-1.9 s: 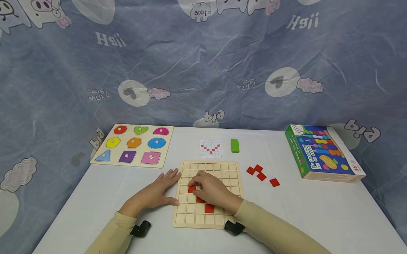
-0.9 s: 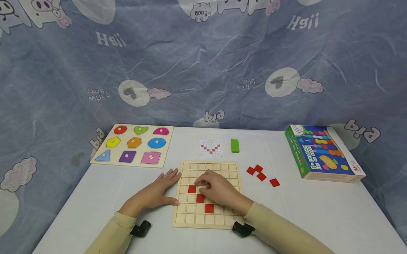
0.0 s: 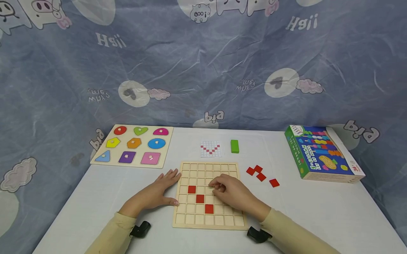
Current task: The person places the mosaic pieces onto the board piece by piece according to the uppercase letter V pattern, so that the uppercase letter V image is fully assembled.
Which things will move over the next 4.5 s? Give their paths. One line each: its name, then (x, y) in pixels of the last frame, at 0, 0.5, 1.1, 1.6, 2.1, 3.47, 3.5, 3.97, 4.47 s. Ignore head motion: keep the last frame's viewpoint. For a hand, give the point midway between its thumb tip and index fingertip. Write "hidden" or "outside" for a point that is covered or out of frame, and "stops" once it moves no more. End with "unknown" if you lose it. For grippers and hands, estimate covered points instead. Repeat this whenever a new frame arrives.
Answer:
right hand: (216, 190) (226, 189) (241, 183) (252, 175) (255, 171) (253, 177) (253, 177) (253, 175) (252, 174)

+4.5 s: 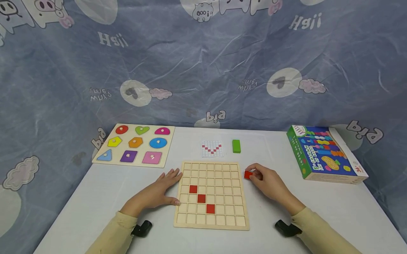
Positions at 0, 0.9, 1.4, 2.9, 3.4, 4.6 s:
red square mosaic tile: (248, 175) (242, 178) (236, 181) (213, 182) (204, 181) (189, 180)
right hand: (254, 175) (249, 177) (243, 180) (218, 182) (209, 180) (194, 178)

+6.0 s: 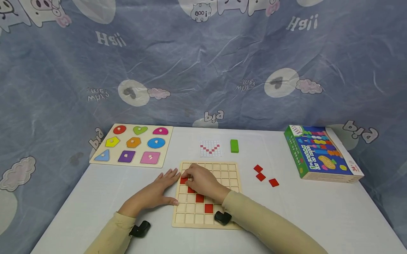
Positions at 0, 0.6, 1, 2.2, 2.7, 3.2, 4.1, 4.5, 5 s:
right hand: (188, 181) (189, 178) (190, 179) (207, 181) (215, 184) (225, 185) (252, 179) (263, 176) (265, 176)

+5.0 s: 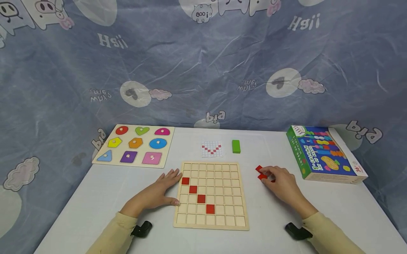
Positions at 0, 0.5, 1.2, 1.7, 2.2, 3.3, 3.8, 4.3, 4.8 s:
red square mosaic tile: (262, 177) (254, 181) (253, 182) (253, 182) (251, 183) (246, 185) (242, 187) (237, 191) (229, 194)
right hand: (266, 176) (259, 181) (258, 183) (257, 183) (257, 182) (252, 185) (248, 187) (242, 191) (235, 195)

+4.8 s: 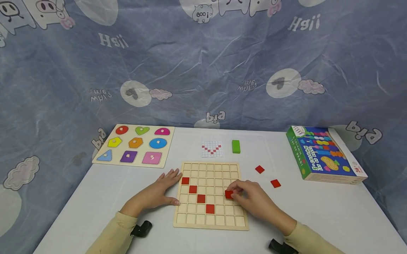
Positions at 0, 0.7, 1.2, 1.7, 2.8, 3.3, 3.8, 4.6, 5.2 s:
red square mosaic tile: (229, 194) (222, 199) stops
right hand: (234, 195) (226, 200) (225, 200) (224, 200) (224, 201) (225, 199) (231, 198) (249, 185) (261, 175)

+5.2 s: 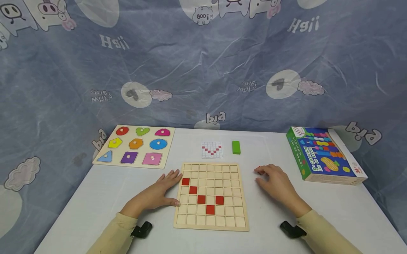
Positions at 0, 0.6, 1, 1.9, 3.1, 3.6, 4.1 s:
red square mosaic tile: (260, 170) (260, 170) (260, 170) (253, 181) stops
right hand: (261, 176) (265, 171) (264, 171) (257, 182) stops

